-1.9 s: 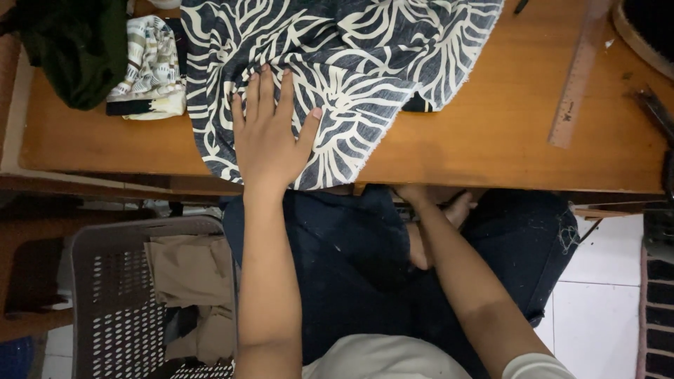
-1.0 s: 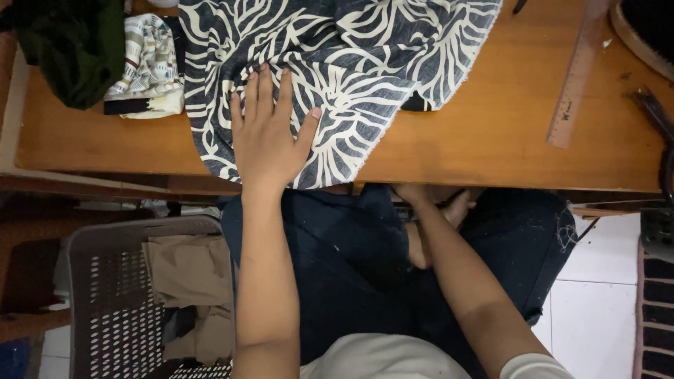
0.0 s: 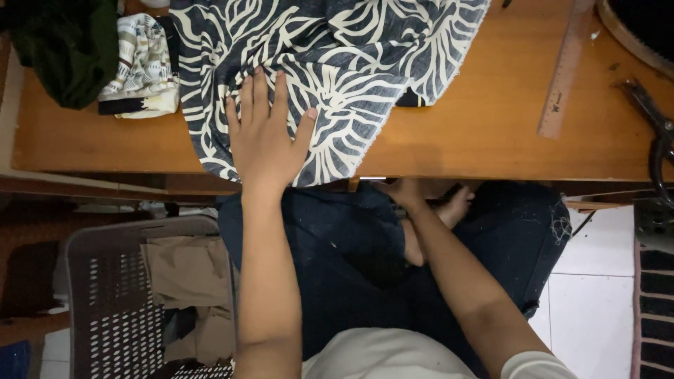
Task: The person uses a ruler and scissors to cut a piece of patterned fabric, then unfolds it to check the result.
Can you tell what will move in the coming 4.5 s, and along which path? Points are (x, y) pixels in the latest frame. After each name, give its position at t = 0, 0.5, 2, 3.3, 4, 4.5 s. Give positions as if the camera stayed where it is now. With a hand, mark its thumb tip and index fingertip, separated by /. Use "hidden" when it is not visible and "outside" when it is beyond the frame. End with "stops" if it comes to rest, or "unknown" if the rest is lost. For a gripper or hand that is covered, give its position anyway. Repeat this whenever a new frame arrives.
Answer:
navy and cream leaf-patterned fabric: (318, 68) (318, 68) (400, 115) (393, 65) (403, 77) (416, 84)
small black thread snips: hidden hidden (553, 268) (525, 233) (504, 247) (506, 249)
left hand: (310, 111)/(280, 73) (313, 111)/(282, 74) (503, 120)/(493, 46) (458, 249)/(450, 234) (497, 215)/(491, 206) (511, 222)/(506, 228)
right hand: (371, 180)/(386, 156) (384, 171)/(393, 184) (503, 249)/(533, 276) (498, 225)/(508, 241) (519, 237)/(488, 248) (521, 236)/(489, 250)

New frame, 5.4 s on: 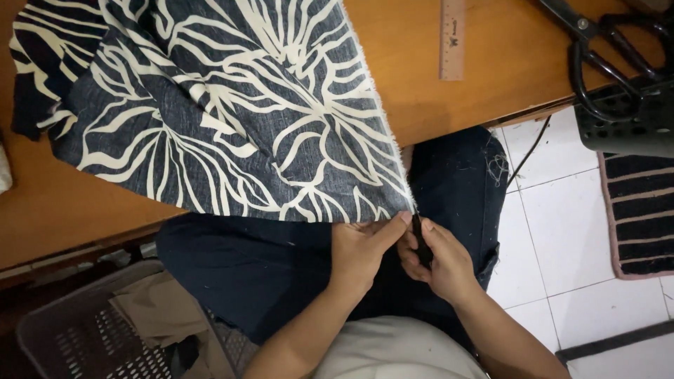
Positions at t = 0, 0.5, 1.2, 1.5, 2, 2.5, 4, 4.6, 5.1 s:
navy and cream leaf-patterned fabric: (242, 105) (242, 112) (243, 117) (245, 117) (245, 117) (244, 115) (242, 117) (247, 120) (254, 121)
small black thread snips: (420, 238) (418, 240) (418, 240) (418, 240) (417, 239) (412, 233) (426, 213) (431, 211) (431, 222)
left hand: (417, 209)/(412, 214) (417, 212)/(409, 225) (415, 218)/(410, 224) (415, 219)/(411, 226) (415, 222)/(409, 214) (397, 211)/(393, 209) (408, 226)/(407, 234) (372, 215)/(352, 186) (394, 225)/(363, 181)
right hand: (425, 218)/(411, 245) (422, 219)/(409, 248) (421, 215)/(407, 245) (421, 214)/(407, 245) (421, 216)/(408, 247) (418, 217)/(399, 243) (404, 210)/(399, 209) (404, 213)/(404, 213) (407, 222)/(405, 224)

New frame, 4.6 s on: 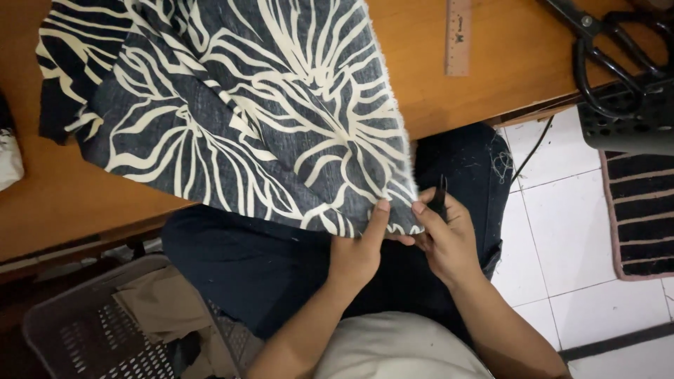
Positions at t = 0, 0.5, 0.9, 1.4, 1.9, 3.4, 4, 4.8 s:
small black thread snips: (439, 202) (439, 213) (429, 248) (421, 253) stops
left hand: (383, 205)/(363, 178) (404, 215)/(374, 173) (406, 220)/(371, 182) (403, 231)/(378, 195) stops
right hand: (414, 204)/(413, 205) (416, 213)/(414, 215) (439, 233)/(413, 252) (425, 236)/(406, 259) (423, 234)/(408, 257) (422, 231)/(413, 262) stops

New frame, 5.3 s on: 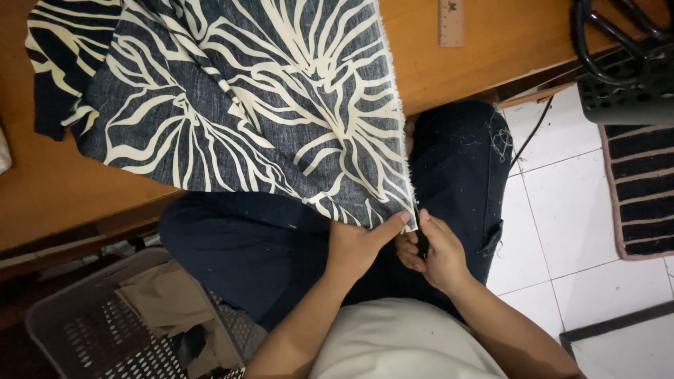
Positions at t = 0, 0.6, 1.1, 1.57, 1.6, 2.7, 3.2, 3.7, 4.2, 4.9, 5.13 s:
small black thread snips: (420, 233) (419, 228) (418, 227) (418, 226) (419, 226) (414, 216) (416, 219) (414, 209) (411, 206) stops
right hand: (421, 208)/(412, 241) (422, 206)/(406, 238) (421, 206)/(396, 235) (420, 204)/(397, 232) (420, 204)/(397, 232) (419, 198)/(391, 225) (419, 201)/(394, 225) (418, 191)/(399, 226) (417, 187)/(399, 226) (417, 182)/(411, 221) (415, 189)/(409, 225)

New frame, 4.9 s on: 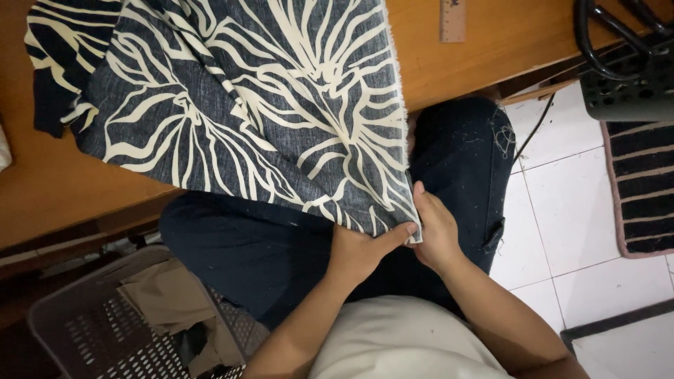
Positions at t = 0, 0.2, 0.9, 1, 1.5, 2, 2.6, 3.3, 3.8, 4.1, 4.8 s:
right hand: (422, 183)/(416, 222) (420, 190)/(413, 226) (421, 186)/(415, 224) (421, 183)/(414, 224) (421, 182)/(410, 221) (421, 178)/(401, 218) (422, 178)/(402, 210) (421, 174)/(384, 195) (417, 172)/(385, 195) (419, 178)/(406, 205) (409, 185)/(398, 207)

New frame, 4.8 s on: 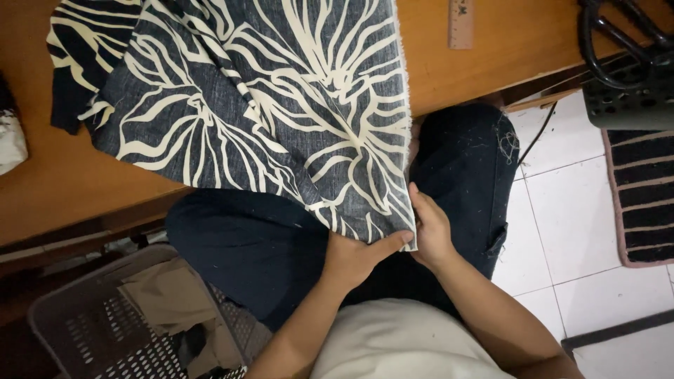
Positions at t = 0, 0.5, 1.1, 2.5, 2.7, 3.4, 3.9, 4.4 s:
small black thread snips: (413, 205) (417, 201) (416, 206) (412, 187) (412, 186) (413, 189) (412, 187) (410, 184)
right hand: (414, 188)/(404, 209) (417, 183)/(405, 204) (417, 190)/(402, 213) (434, 181)/(401, 197) (431, 177)/(398, 194) (421, 175)/(398, 191) (420, 181)/(403, 189) (424, 172)/(396, 190)

